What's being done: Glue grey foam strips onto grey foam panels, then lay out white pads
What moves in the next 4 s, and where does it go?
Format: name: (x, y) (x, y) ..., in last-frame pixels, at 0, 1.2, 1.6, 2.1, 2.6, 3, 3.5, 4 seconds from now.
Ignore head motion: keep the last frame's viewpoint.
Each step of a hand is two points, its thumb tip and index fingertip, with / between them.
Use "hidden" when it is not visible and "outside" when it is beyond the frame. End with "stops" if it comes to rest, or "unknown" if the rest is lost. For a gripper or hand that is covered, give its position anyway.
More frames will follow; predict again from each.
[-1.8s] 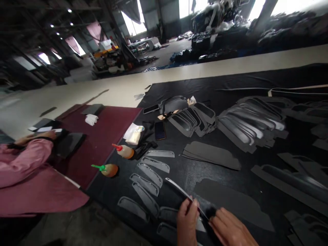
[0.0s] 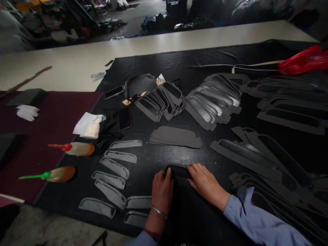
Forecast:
glossy black strip with grey backing: (183, 173) (181, 172) (186, 173) (190, 171) stops
left hand: (169, 180)/(170, 169) (169, 179)/(174, 169) (168, 181)/(175, 170) (171, 182)/(177, 170) (171, 182)/(182, 172) stops
right hand: (192, 178)/(189, 173) (191, 177)/(189, 172) (200, 176)/(197, 170) (209, 175)/(210, 178) (209, 174)/(210, 177) (209, 175)/(210, 177) (208, 173)/(209, 177) (208, 173)/(209, 175)

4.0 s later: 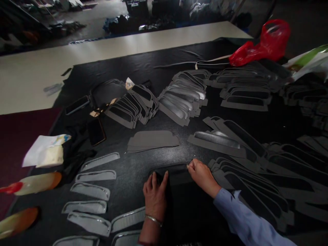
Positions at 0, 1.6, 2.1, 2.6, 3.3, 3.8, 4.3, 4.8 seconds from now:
glossy black strip with grey backing: (172, 170) (167, 171) hidden hidden (162, 168) (163, 166) (192, 138) (216, 136)
grey foam panel: (174, 179) (174, 179) (165, 181) (154, 183) (161, 179) (163, 178) (191, 148) (214, 144)
left hand: (158, 186)/(167, 173) (165, 183)/(167, 172) unknown
right hand: (190, 166)/(191, 169) (168, 163)/(163, 165) unknown

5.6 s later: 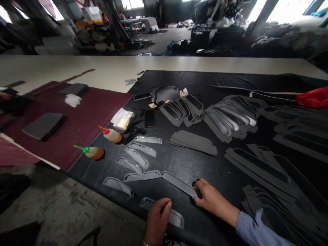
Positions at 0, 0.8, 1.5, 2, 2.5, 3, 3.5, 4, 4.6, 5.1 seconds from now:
glossy black strip with grey backing: (180, 184) (165, 185) (173, 183) (178, 181) (196, 188) (210, 170) (206, 172) (197, 175) stops
grey foam panel: (194, 142) (194, 142) (187, 146) (196, 177) (198, 182) stops
stack of grey foam panels: (194, 144) (194, 144) (187, 147) (197, 179) (201, 177) (201, 177) (201, 177) (201, 177) hidden hidden
left hand: (169, 202)/(171, 204) (173, 185)/(174, 180) unknown
right hand: (196, 198)/(195, 193) (186, 206)/(184, 199) (191, 162)/(192, 142) (207, 188)/(205, 176) (206, 193)/(201, 183) (214, 179)/(216, 173) (213, 181)/(215, 175) (208, 184)/(206, 175) (205, 182)/(202, 174) (205, 184)/(203, 175)

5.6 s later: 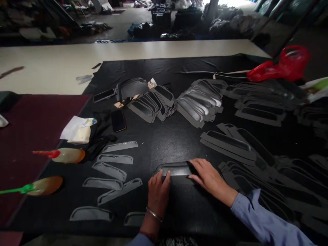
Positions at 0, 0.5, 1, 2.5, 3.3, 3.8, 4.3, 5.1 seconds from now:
left hand: (165, 181)/(169, 172) (164, 182)/(169, 173) (164, 182)/(169, 173) (165, 182)/(169, 172) (179, 183)/(175, 167) (171, 185)/(158, 169) (171, 182)/(160, 168) (158, 170)/(159, 172)
right hand: (190, 175)/(188, 163) (202, 174)/(200, 171) (200, 168)/(202, 173) (187, 156)/(186, 149) (176, 158)/(173, 149) (202, 178)/(200, 168) (201, 175)/(200, 168) (198, 155)/(198, 155)

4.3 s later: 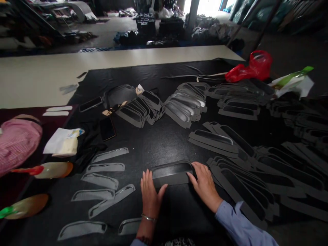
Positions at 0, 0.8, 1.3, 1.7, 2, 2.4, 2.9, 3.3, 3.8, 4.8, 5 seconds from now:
glossy black strip with grey backing: (172, 170) (166, 165) (160, 156) (158, 145) (156, 144) (155, 147) (159, 146) stops
grey foam panel: (173, 180) (168, 176) (163, 165) (160, 153) (158, 151) (157, 154) (161, 152) stops
glossy black strip with grey backing: (131, 226) (131, 226) (131, 226) (131, 226) (131, 226) (131, 226) (131, 226) (138, 226) (129, 215) (161, 168) (161, 167)
left hand: (164, 183)/(152, 171) (148, 172)/(149, 175) (146, 161)/(146, 163) (145, 148)/(145, 149) (145, 147)/(145, 145) (145, 149)/(144, 142) (100, 197)/(97, 205) (118, 240)/outside unknown
right hand: (190, 172)/(190, 166) (184, 153)/(185, 154) (177, 147)/(180, 151) (173, 141)/(178, 144) (165, 133)/(164, 128) (162, 136)/(156, 134) (159, 197)/(159, 194) (159, 222)/(155, 216) (151, 223)/(150, 216) (175, 175)/(170, 168) (175, 172)/(170, 166)

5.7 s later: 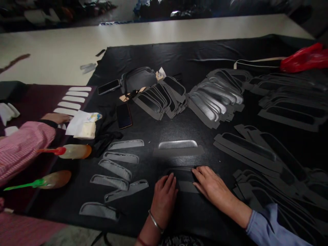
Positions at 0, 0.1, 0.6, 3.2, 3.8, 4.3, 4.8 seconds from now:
glossy black strip with grey backing: (183, 176) (184, 176) (193, 178) (174, 180) (180, 180) (175, 202) (175, 207)
grey foam panel: (185, 187) (185, 187) (185, 187) (185, 187) (180, 190) (177, 216) (176, 219)
left hand: (173, 188)/(177, 179) (173, 188)/(176, 179) (173, 189)/(177, 179) (168, 188)/(164, 176) (167, 184)/(165, 176) (158, 202)/(158, 201) (153, 213)/(154, 204)
right hand: (196, 180)/(191, 172) (195, 181)/(191, 172) (220, 184)/(216, 181) (186, 183)/(183, 171) (190, 182)/(187, 176) (190, 203)/(183, 194) (198, 209)/(194, 202)

